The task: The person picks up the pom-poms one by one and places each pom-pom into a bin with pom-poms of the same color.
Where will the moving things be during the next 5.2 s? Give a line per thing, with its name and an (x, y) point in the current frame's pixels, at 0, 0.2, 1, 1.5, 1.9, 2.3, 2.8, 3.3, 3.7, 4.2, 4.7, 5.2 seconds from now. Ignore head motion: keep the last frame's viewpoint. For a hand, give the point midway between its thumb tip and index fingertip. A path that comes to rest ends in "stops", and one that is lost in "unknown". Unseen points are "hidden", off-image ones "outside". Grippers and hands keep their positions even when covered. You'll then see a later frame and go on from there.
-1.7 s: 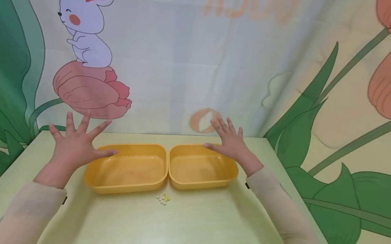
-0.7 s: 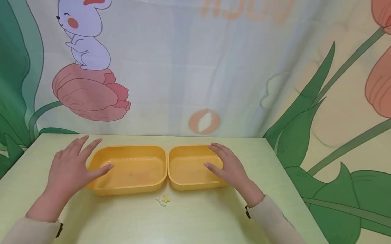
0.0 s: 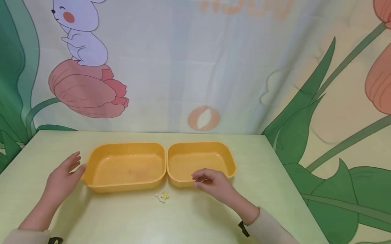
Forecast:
small yellow pom-pom: (168, 197) (168, 197) (168, 197) (168, 197) (168, 199) (167, 198) (170, 195) (177, 184) (181, 172) (182, 159) (182, 150) (178, 156)
left hand: (91, 154) (90, 156) (94, 162) stops
right hand: (193, 177) (187, 184) (171, 193) (170, 193) (170, 193) (170, 193) (173, 191) (179, 181) (184, 169) (185, 157) (184, 148) (180, 154)

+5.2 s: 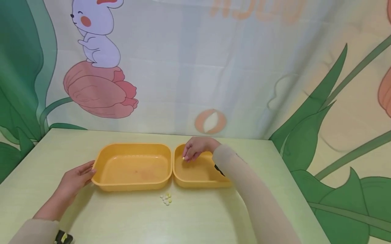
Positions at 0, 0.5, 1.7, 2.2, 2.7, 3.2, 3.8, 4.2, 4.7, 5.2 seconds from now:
small yellow pom-pom: (184, 158) (181, 165) (178, 170) stops
right hand: (186, 155) (183, 162) (180, 165) (183, 162) (188, 151) (195, 149) (195, 167) (188, 179) (179, 195) (172, 199)

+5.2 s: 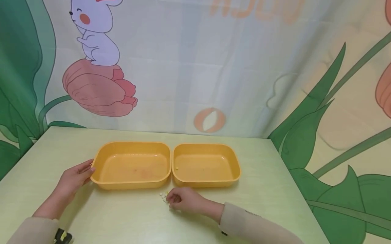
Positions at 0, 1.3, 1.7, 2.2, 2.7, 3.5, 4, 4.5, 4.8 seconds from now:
small white pom-pom: (167, 202) (165, 205) (166, 203) (163, 188) (162, 161) (145, 143) (134, 143) (125, 145) (126, 151)
right hand: (171, 198) (169, 200) (170, 198) (167, 184) (166, 159) (151, 143) (141, 142) (133, 144) (133, 149)

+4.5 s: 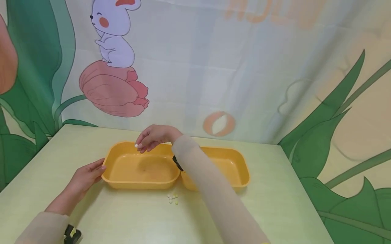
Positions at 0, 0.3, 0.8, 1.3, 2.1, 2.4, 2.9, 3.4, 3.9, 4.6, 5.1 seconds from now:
small white pom-pom: (136, 146) (136, 151) (137, 158) (139, 165) (139, 175) stops
right hand: (143, 144) (143, 150) (143, 156) (145, 162) (146, 162) (146, 161) (145, 149) (151, 145) (162, 157) (178, 181) (181, 194)

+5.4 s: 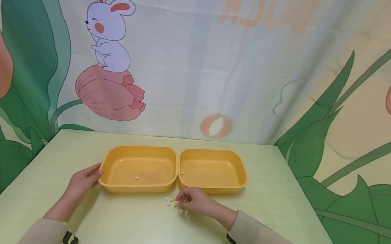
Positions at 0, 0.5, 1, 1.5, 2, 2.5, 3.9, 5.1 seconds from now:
small yellow pom-pom: (175, 205) (175, 205) (175, 205) (175, 205) (177, 208) (188, 202) (210, 168) (197, 165)
right hand: (179, 198) (178, 201) (177, 201) (177, 201) (180, 203) (189, 197) (210, 165) (198, 163)

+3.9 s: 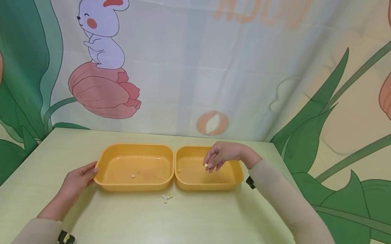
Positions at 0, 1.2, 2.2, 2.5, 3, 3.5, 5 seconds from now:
small yellow pom-pom: (206, 165) (194, 163) (189, 170) stops
right hand: (206, 163) (195, 160) (190, 167) (190, 167) (190, 166) (193, 162) (182, 184)

